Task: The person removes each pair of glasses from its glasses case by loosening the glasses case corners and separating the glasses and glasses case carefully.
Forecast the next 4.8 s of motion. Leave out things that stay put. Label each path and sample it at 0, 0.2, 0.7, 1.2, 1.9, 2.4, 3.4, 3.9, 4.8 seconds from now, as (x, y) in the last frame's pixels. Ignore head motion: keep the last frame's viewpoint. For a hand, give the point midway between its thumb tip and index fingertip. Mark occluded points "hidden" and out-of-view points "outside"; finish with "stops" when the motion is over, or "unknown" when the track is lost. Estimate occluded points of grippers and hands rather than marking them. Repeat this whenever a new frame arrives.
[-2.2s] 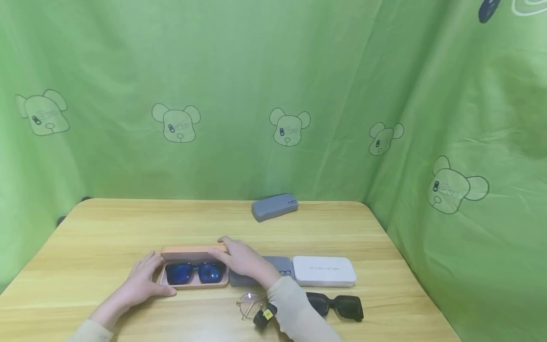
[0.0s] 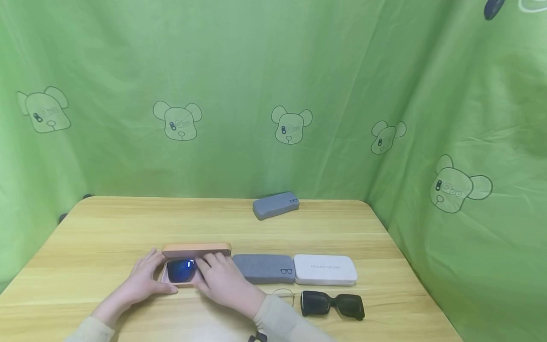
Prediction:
blue-lens sunglasses: (194, 270) (194, 268) (195, 266) (194, 267) (189, 273) (188, 281) (192, 299) (192, 301) (193, 306)
right hand: (210, 266) (211, 264) (214, 261) (212, 262) (209, 269) (208, 280) (214, 298) (213, 301) (214, 304)

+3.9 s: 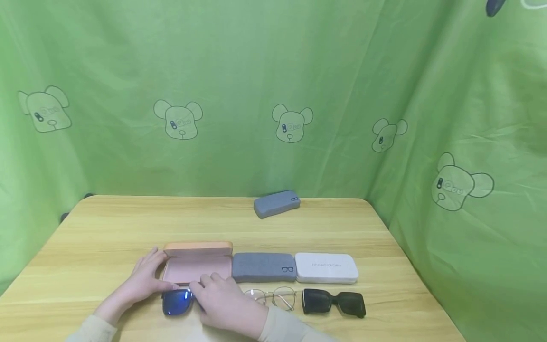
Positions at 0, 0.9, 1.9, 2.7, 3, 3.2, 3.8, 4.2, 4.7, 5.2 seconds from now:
right hand: (215, 299) (215, 302) (208, 278) (209, 240) (212, 234) (215, 233) (215, 236) (212, 243) (209, 252) (209, 256)

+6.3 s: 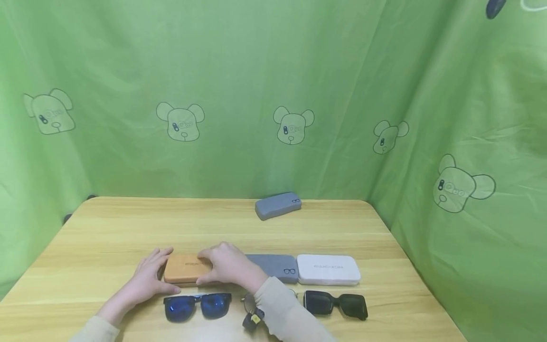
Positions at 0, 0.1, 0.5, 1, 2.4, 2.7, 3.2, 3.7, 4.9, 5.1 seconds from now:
left hand: (193, 271) (194, 271) (193, 270) (194, 271) (219, 231) (233, 217) (258, 200) (274, 202) (276, 209) (275, 209)
right hand: (212, 268) (212, 268) (212, 270) (214, 270) (275, 222) (289, 210) (300, 199) (304, 200) (298, 204) (298, 204)

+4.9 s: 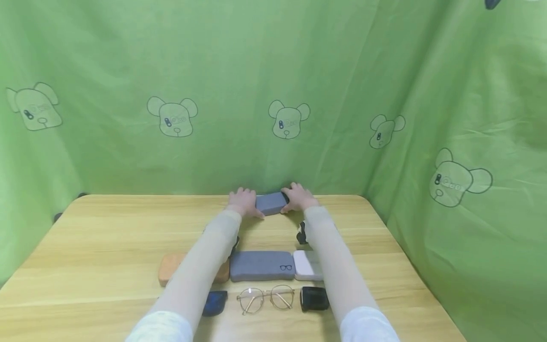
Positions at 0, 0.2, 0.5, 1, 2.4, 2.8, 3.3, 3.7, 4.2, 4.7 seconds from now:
gray glasses case: (272, 203) (271, 203) (269, 200) (264, 196) (242, 195) (231, 200) (216, 206) (204, 214) (186, 220) (168, 232)
left hand: (273, 206) (271, 206) (268, 201) (264, 196) (240, 193) (229, 197) (214, 205) (201, 211) (186, 218) (169, 231)
right hand: (294, 200) (294, 200) (293, 198) (290, 194) (270, 196) (261, 200) (248, 207) (236, 212) (221, 219) (204, 230)

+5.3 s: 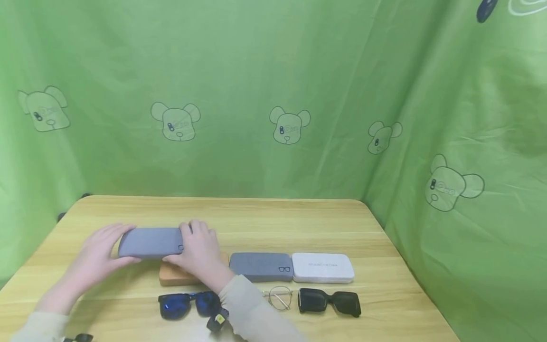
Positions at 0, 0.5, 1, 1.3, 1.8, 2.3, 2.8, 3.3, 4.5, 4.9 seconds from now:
gray glasses case: (154, 242) (133, 252) (117, 260) (111, 266) (115, 271) (115, 272) (116, 272) (118, 272) stops
left hand: (153, 241) (133, 248) (118, 256) (112, 262) (117, 269) stops
right hand: (189, 242) (171, 252) (156, 262) (149, 266) (151, 273) (153, 273) (149, 271) (150, 269) (150, 256) (152, 253)

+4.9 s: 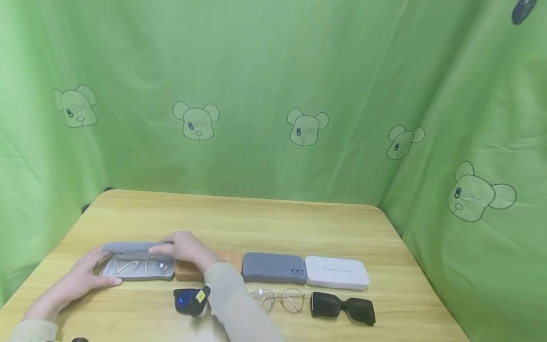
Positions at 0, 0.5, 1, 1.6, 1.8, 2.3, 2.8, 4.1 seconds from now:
right hand: (168, 247) (168, 243) (165, 235) (146, 258) (144, 264) (155, 268) (158, 265) (158, 265)

